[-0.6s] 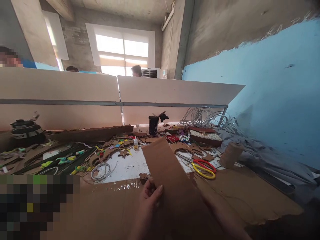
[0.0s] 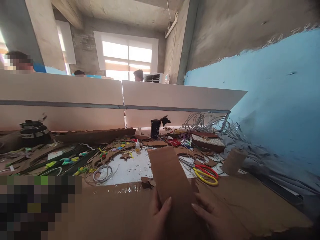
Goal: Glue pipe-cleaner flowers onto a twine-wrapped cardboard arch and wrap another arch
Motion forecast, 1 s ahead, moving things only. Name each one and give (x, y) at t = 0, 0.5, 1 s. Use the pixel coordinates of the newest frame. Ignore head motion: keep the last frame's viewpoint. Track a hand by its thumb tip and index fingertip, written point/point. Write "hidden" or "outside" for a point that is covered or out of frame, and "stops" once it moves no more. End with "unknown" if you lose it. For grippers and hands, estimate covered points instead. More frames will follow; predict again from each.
long brown cardboard strip: (174, 195) (187, 211) (180, 209)
left hand: (168, 195)/(164, 180) (166, 212)/(170, 191) (151, 196)/(155, 183)
right hand: (193, 204)/(186, 195) (208, 188)/(199, 175) (204, 192)/(198, 187)

